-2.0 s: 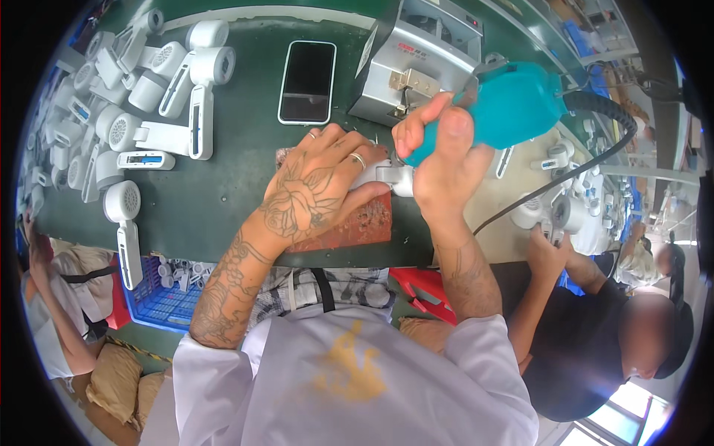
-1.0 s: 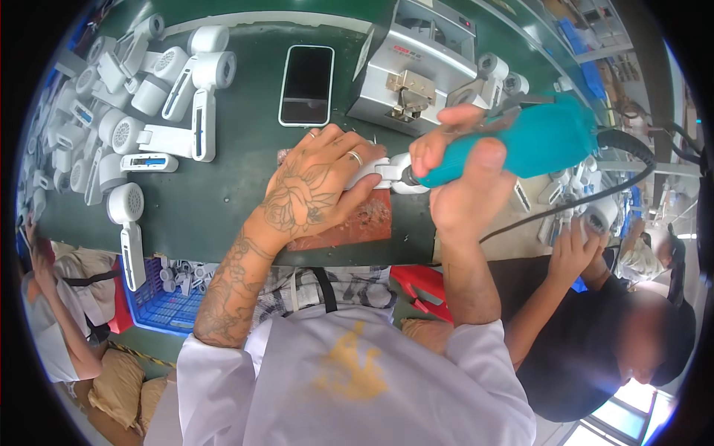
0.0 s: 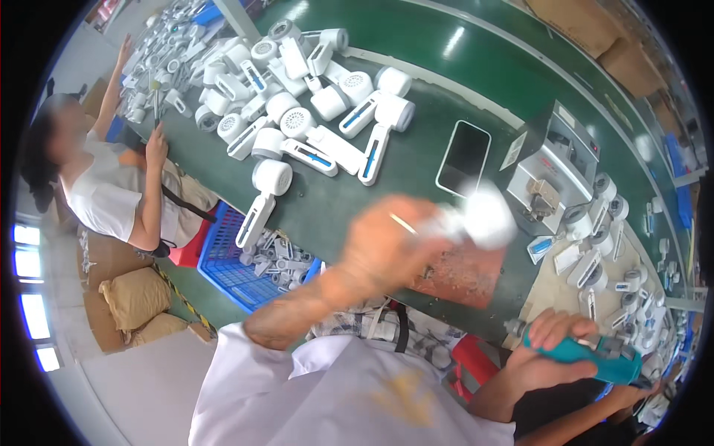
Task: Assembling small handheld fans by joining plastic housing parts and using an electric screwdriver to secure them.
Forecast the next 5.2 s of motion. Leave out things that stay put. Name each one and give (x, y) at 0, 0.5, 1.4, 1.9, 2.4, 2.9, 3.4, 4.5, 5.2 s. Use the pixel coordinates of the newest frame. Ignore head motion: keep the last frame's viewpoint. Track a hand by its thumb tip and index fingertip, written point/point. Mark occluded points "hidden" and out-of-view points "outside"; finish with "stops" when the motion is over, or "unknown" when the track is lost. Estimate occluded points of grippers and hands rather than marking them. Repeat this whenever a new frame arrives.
teal electric screwdriver: (582, 352) (570, 364) (563, 391) (579, 365) (614, 282) (612, 192) (614, 228) (595, 255) (602, 264)
white handheld fan: (591, 259) (591, 259) (593, 234) (522, 267) (506, 266) (503, 259) (504, 253) (493, 262) (498, 260)
left hand: (435, 241)/(432, 213) (210, 79)/(205, 71) (585, 256)/(587, 234) (504, 275)/(514, 259) (492, 277)/(498, 259) (492, 265)/(505, 240) (492, 263)/(504, 237) (486, 250)/(496, 240) (490, 262)/(494, 242)
right hand: (595, 379)/(576, 327) (556, 377)/(542, 329) (549, 401)/(542, 357) (571, 378)/(555, 328) (618, 302)/(583, 226) (599, 183)/(577, 167) (609, 223)/(576, 189) (605, 273)/(558, 206) (598, 275)/(569, 214)

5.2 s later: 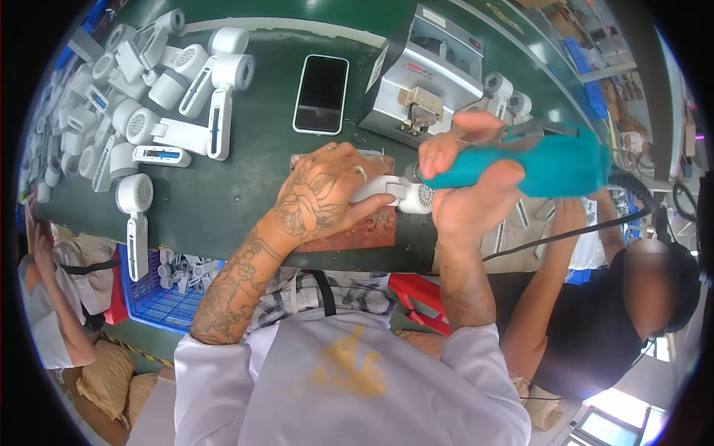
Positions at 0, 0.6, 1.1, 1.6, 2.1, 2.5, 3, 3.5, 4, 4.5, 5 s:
teal electric screwdriver: (519, 165) (496, 144) (515, 125) (497, 85) (503, 166) (488, 152) (516, 280) (521, 277) (550, 310) (542, 296) (524, 262)
white handheld fan: (392, 191) (398, 195) (398, 184) (393, 182) (394, 186) (376, 180) (90, 166) hidden hidden hidden hidden
white handheld fan: hidden (491, 212) (491, 212) (491, 212) (491, 212) (491, 212) (491, 212) (491, 212) (486, 210) (469, 190) (418, 210)
left hand: (383, 196)/(381, 173) (381, 200)/(384, 178) (379, 190)/(388, 171) (376, 187)/(384, 166) (382, 194)/(387, 170) (375, 192)/(377, 164) (83, 173)/(77, 160) (77, 148)/(72, 137) (501, 262)/(503, 235) (469, 228)/(475, 199) (403, 231)/(409, 213)
right hand: (518, 180)/(458, 118) (477, 147)/(437, 136) (497, 108)/(463, 93) (471, 70)/(440, 77) (482, 170)/(442, 150) (456, 151)/(423, 147) (532, 302)/(493, 260) (512, 289)/(486, 240) (549, 323)/(532, 275) (536, 309)/(519, 263) (513, 267)/(502, 235)

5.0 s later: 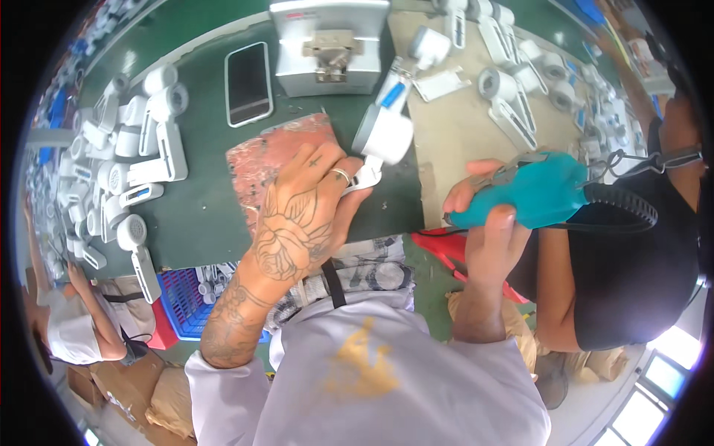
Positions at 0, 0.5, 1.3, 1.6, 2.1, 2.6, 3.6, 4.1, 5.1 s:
teal electric screwdriver: (522, 194) outside (374, 14) (364, 19) outside (408, 22) (521, 206) (507, 215) (506, 84)
white handheld fan: (371, 162) (336, 155) (332, 141) (329, 141) (333, 139) (335, 136) (238, 164) hidden hidden
white fan with exposed blue battery: (411, 69) (411, 69) (411, 69) (411, 69) (411, 69) (411, 69) (411, 69) (411, 69) (407, 117)
white plastic handle cover: (441, 84) (441, 84) (441, 84) (441, 84) (441, 84) (441, 84) (441, 84) (441, 84) (460, 92)
left hand: (359, 192)/(355, 169) (325, 173)/(317, 139) (323, 160)/(311, 125) (326, 161)/(310, 136) (314, 153)/(319, 124) (315, 153)/(313, 125) (240, 217)/(222, 199) (60, 227)/(52, 216) (392, 144)/(384, 94)
right hand: (501, 206)/(485, 163) outside (316, 13)/(313, 33) (313, 32)/(315, 58) outside (357, 2)/(330, 30) (579, 228)/(484, 156) (494, 245)/(443, 182) (459, 109)/(476, 84)

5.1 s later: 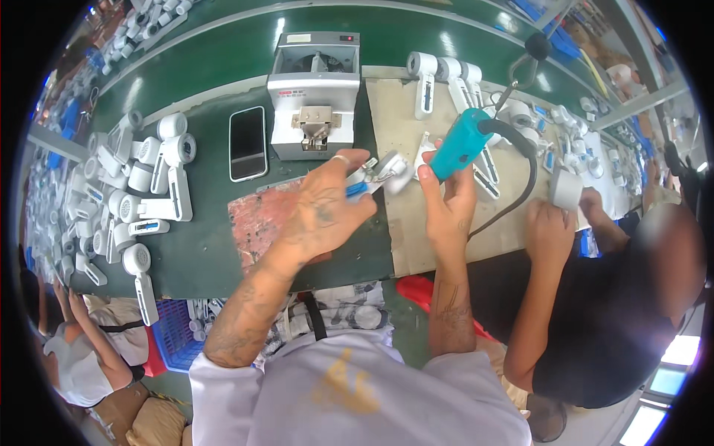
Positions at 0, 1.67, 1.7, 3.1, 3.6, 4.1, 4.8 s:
teal electric screwdriver: (460, 145) (314, 154) stops
white fan with exposed blue battery: (377, 180) (273, 259) (274, 259) (269, 267) (274, 253) (283, 248) (286, 246)
white plastic handle cover: (425, 154) hidden hidden (305, 210) (365, 236) (318, 266) (298, 269)
left hand: (366, 202)/(360, 159) (266, 300)/(266, 270) (264, 295)/(266, 270) (272, 281)/(283, 271) (257, 253)/(293, 241) (268, 252)/(301, 235) (268, 257)/(303, 232)
right hand: (422, 170)/(438, 146) (294, 246)/(300, 197) (294, 245)/(301, 195) (277, 254)/(270, 216) (365, 245)/(377, 222) (311, 282)/(332, 230) (303, 277)/(303, 245)

